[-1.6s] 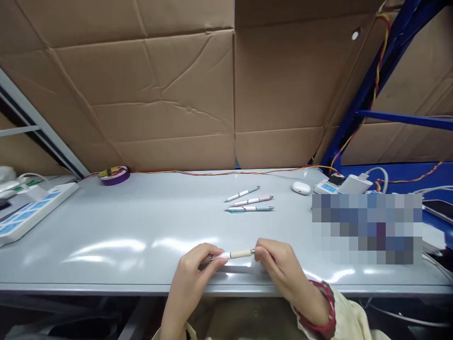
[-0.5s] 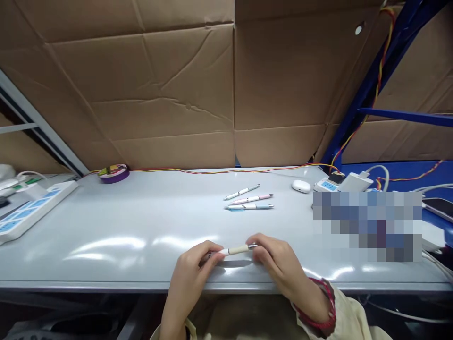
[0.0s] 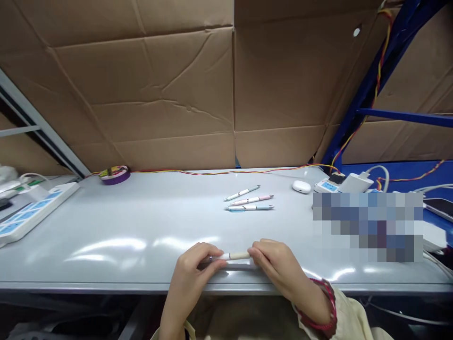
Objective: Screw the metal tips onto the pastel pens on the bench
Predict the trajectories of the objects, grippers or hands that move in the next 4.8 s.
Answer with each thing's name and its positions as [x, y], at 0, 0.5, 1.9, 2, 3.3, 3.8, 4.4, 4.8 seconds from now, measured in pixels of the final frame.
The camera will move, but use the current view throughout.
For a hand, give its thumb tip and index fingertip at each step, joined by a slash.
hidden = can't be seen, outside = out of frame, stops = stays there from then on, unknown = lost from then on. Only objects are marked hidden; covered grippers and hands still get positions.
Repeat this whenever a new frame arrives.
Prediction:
cream and white pen: [231, 256] [227, 252] [220, 246] [220, 245] [232, 279] [252, 226] [249, 191] [239, 194]
pink and white pen: [252, 199] [252, 199] [252, 199] [252, 199] [252, 199] [252, 199] [250, 197] [240, 198]
blue and white pen: [249, 208] [249, 208] [249, 208] [249, 208] [249, 208] [249, 208] [253, 202] [241, 202]
left hand: [223, 256]/[222, 258] [222, 255]/[218, 256] [183, 248]/[193, 263] [184, 249]/[192, 262] [222, 307]/[243, 294] [247, 229]/[257, 223] [251, 205]/[249, 190] [235, 200]/[237, 193]
right hand: [250, 246]/[252, 264] [250, 246]/[249, 255] [284, 235]/[275, 221] [292, 235]/[282, 221] [248, 261]/[235, 253] [266, 226]/[262, 226] [260, 187]/[254, 181] [250, 193]/[242, 187]

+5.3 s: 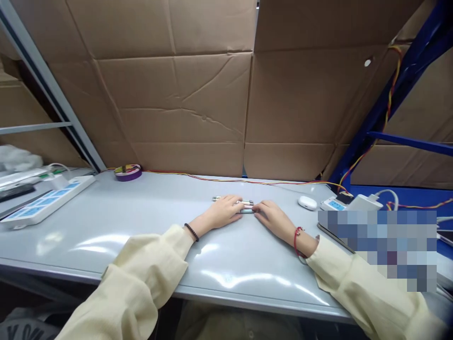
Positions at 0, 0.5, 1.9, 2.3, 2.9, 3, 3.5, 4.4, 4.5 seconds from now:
right hand: [256, 214]/[252, 213] [239, 217]/[229, 214] [185, 246]/[177, 220] [235, 213]/[230, 202] [256, 211]/[257, 223] [256, 212]/[257, 222] [254, 206]/[257, 217] [253, 209]/[251, 210] [253, 209]/[251, 210]

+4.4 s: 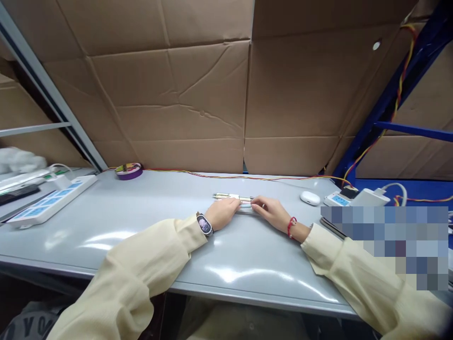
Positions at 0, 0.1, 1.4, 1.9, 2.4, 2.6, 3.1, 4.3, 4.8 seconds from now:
blue and white pen: [243, 205] [243, 205] [243, 204] [243, 205] [241, 212] stops
small metal pen tip: hidden hidden [265, 194] [265, 203] hidden hidden hidden hidden hidden
left hand: [240, 207]/[239, 208] [239, 206]/[240, 207] [240, 207]/[250, 201] [240, 208]/[247, 200] [240, 208]/[243, 205] [241, 210]/[244, 208] [243, 208]/[245, 197] [243, 211]/[245, 204] [243, 210]/[247, 206]
right hand: [253, 205]/[251, 206] [254, 206]/[251, 206] [267, 195]/[266, 195] [269, 204]/[263, 204] [262, 204]/[259, 201] [257, 206]/[257, 207] [265, 203]/[260, 204] [257, 208]/[256, 206] [256, 208]/[255, 211]

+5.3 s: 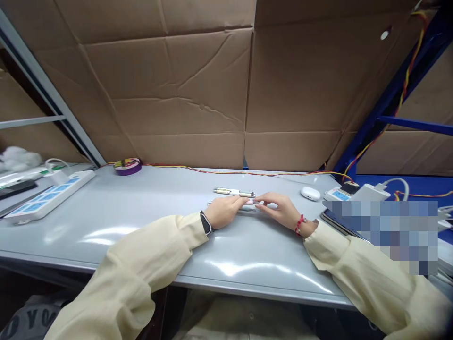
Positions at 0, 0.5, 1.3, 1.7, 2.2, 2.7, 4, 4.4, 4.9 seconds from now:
cream and white pen: [234, 193] [234, 193] [234, 193] [234, 193] [234, 193] [238, 195] [239, 203] [241, 200] [240, 198]
pink and white pen: [247, 202] [244, 201] [243, 201] [241, 202] [238, 205] [239, 201] stops
small metal pen tip: hidden hidden [258, 200] [274, 198] [275, 199] hidden hidden hidden hidden
left hand: [240, 206]/[248, 203] [235, 207]/[252, 201] [235, 205]/[251, 199] [235, 197]/[238, 197] [235, 200]/[237, 201] [239, 201]/[240, 200] [241, 203]/[238, 204] [238, 202]/[241, 201] [238, 200]/[241, 196]
right hand: [257, 205]/[252, 203] [259, 203]/[253, 200] [261, 197]/[259, 198] [276, 197]/[277, 200] [280, 201]/[271, 200] [252, 197]/[252, 196] [253, 202]/[252, 203] [252, 201]/[248, 199] [254, 199]/[250, 198]

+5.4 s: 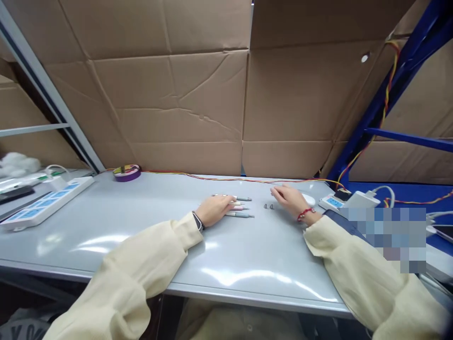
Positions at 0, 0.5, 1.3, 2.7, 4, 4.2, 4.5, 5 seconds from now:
cream and white pen: [236, 207] [237, 208] hidden [209, 211] stops
gray-green and white pen: [233, 197] [233, 197] [236, 197] [241, 211] [243, 209] [244, 209] [245, 208] [241, 204]
small metal pen tip: [272, 190] [272, 201] hidden [273, 202] stops
left hand: [235, 205]/[238, 202] [236, 207]/[239, 206] [239, 207]/[242, 201] [233, 217]/[246, 213] [241, 217]/[243, 213] [241, 216]/[244, 211] [240, 214]/[245, 209] [236, 209]/[243, 205]
right hand: [271, 191]/[277, 202] [276, 204]/[272, 205] [254, 195]/[250, 195] [247, 217]/[246, 216] [248, 211]/[247, 215] [249, 212]/[247, 212] [252, 209]/[251, 211] [258, 199]/[258, 202]

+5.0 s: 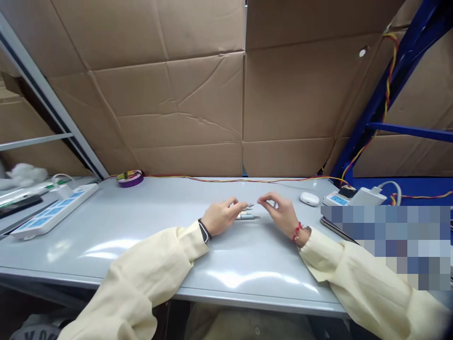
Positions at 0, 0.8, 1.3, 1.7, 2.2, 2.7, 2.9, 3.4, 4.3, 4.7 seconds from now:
cream and white pen: [211, 213] [211, 213] [211, 213] [211, 213] [211, 213] [237, 213] [237, 212] [235, 212] [232, 213] [232, 213]
pink and white pen: [218, 209] [218, 209] [218, 209] [218, 209] [218, 209] [238, 211] [238, 210] [235, 209] [231, 209] [231, 209]
blue and white pen: [241, 217] [241, 217] [241, 217] [241, 217] [246, 221] [238, 221] [237, 221] [235, 219] [232, 222] [232, 222]
gray-green and white pen: [242, 206] [242, 207] [234, 214] [244, 214] [247, 216] [237, 216] [237, 216] [235, 214] [231, 217] [231, 217]
small metal pen tip: [258, 201] [252, 205] [263, 205] hidden hidden hidden hidden hidden [269, 206] [269, 206]
left hand: [239, 210]/[246, 206] [239, 211]/[248, 207] [232, 204]/[237, 202] [241, 216]/[245, 214] [247, 224]/[247, 220] [244, 225]/[244, 205] [244, 225]/[244, 203] [244, 220]/[237, 201] [214, 158]/[216, 154] [219, 177]/[220, 179]
right hand: [260, 200]/[261, 202] [254, 208]/[251, 208] [265, 205]/[262, 207] [267, 211]/[258, 207] [265, 211]/[254, 206] [254, 215]/[247, 214] [257, 210]/[249, 207] [246, 222]/[245, 206] [148, 268]/[141, 264] unknown

